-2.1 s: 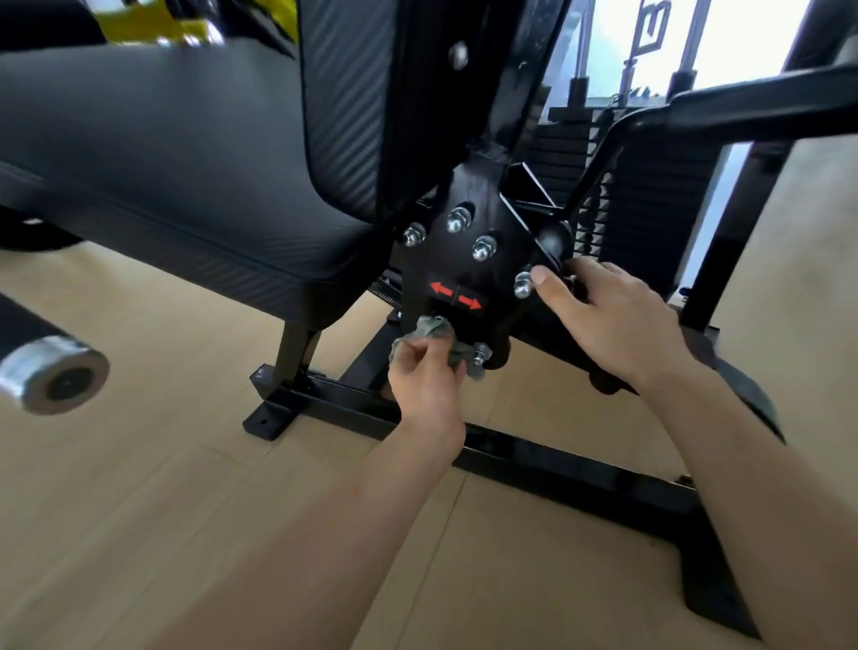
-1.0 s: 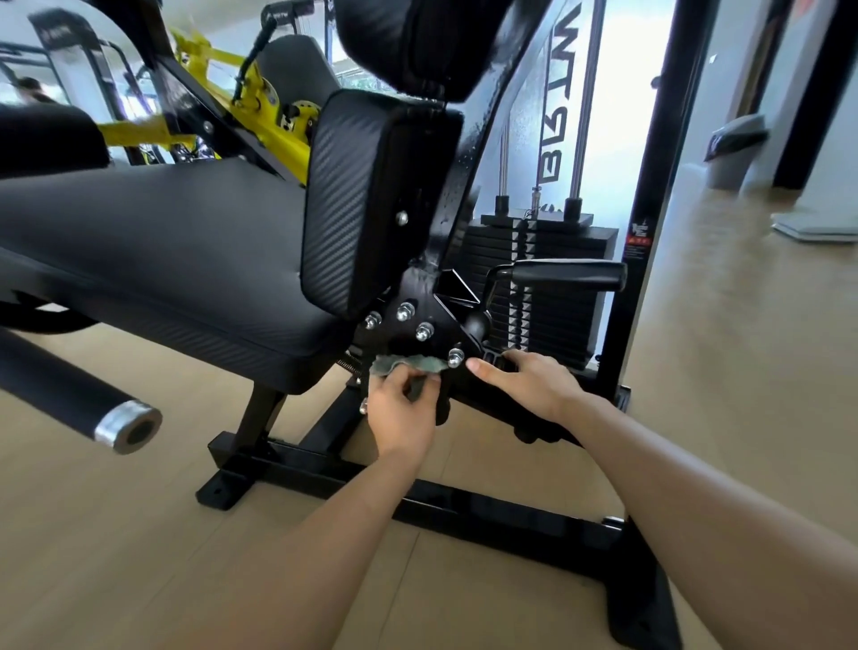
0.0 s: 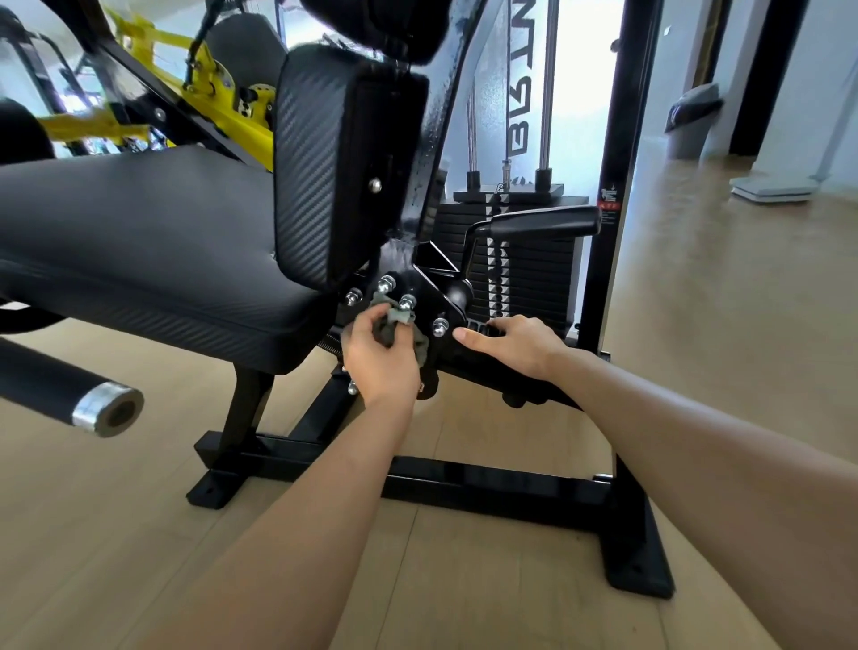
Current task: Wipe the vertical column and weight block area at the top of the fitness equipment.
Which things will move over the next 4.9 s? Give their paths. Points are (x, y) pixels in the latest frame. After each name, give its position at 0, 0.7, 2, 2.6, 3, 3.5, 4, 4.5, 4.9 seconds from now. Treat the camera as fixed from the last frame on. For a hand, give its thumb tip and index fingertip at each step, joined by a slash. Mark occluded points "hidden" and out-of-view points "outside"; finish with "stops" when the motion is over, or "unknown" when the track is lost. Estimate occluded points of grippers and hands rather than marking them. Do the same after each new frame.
gray-green cleaning cloth: (401, 326) (477, 394) (448, 332) (494, 303) (467, 329) (397, 258) (412, 75) (429, 83) (412, 201)
left hand: (404, 320)/(390, 307) (465, 377)/(468, 371) (434, 313)/(427, 318) (400, 340)/(383, 317) (427, 365)/(390, 319) (403, 360)/(375, 321) (418, 331)/(376, 277) (410, 315)/(374, 273) (411, 315)/(375, 274)
right hand: (455, 327)/(488, 322) (456, 328)/(482, 327) (487, 339)/(488, 333) (494, 288)/(493, 272) (474, 312)/(458, 307) (413, 307)/(393, 270) (444, 103)/(425, 60) (477, 136)/(426, 128) (455, 208)/(407, 232)

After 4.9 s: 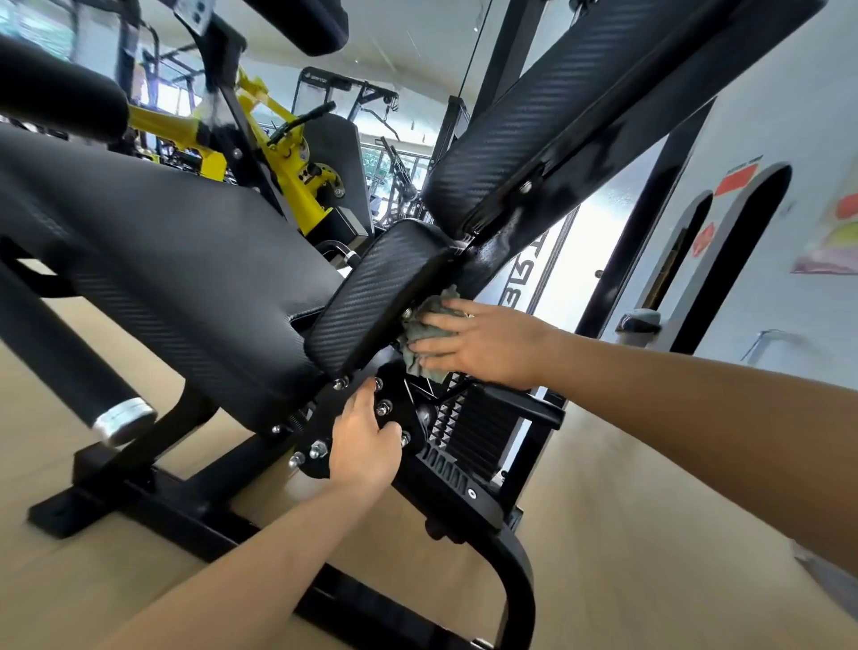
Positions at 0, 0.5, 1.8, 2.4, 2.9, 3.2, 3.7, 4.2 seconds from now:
gray-green cleaning cloth: (428, 334) (465, 278) (500, 252) (576, 197) (591, 204) (598, 188) (708, 94) (725, 99)
left hand: (387, 423)/(371, 373) (380, 426)/(379, 374) (451, 349)/(483, 281) (557, 261)/(587, 207) (586, 231)/(595, 180) (594, 209)/(605, 161) (710, 111)/(732, 44) (748, 89)/(752, 71)
right hand: (458, 354)/(413, 354) (476, 339)/(445, 301) (500, 298)/(483, 259) (569, 257)/(572, 198) (561, 237)/(590, 211) (578, 226)/(607, 195) (684, 137)/(713, 103) (688, 127)/(719, 100)

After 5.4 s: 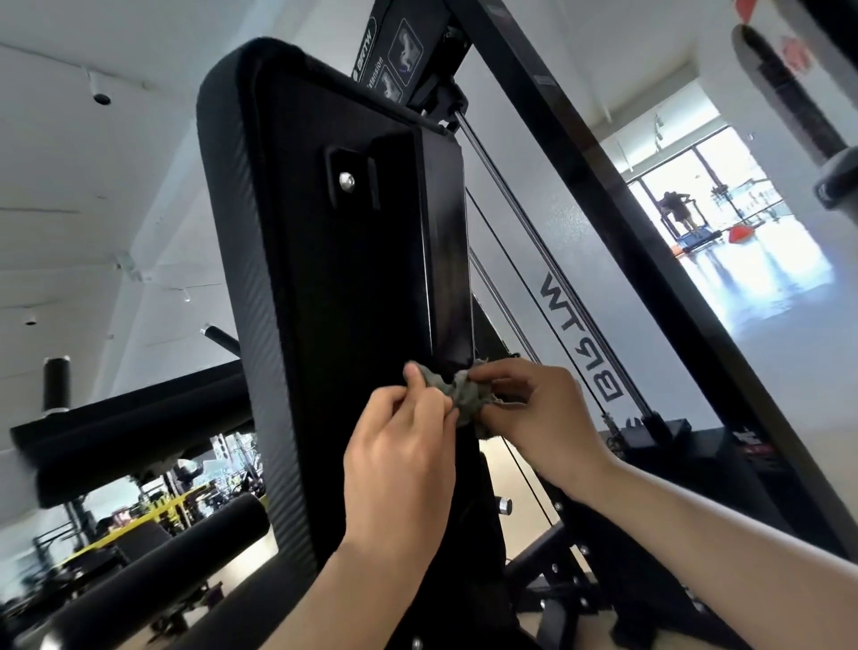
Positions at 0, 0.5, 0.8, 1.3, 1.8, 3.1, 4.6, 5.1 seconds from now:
gray-green cleaning cloth: (460, 391) (479, 558) (500, 639) outside outside outside hidden outside
left hand: (440, 414)/(422, 397) (442, 591)/(446, 603) outside outside outside outside unknown
right hand: (488, 415)/(471, 379) (504, 579)/(482, 534) outside/(500, 613) outside outside outside outside outside

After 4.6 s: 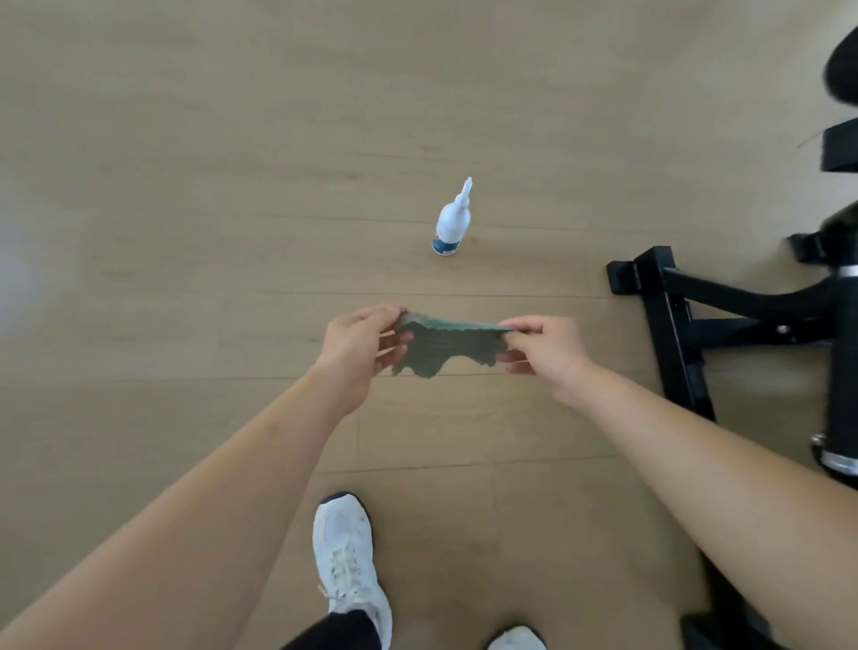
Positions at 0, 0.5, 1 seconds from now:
gray-green cleaning cloth: (448, 342) (457, 159) (482, 93)
left hand: (398, 314)/(406, 314) (399, 106)/(418, 127) (423, 70)/(446, 82)
right hand: (508, 337)/(500, 328) (514, 159)/(507, 154) (525, 125)/(521, 113)

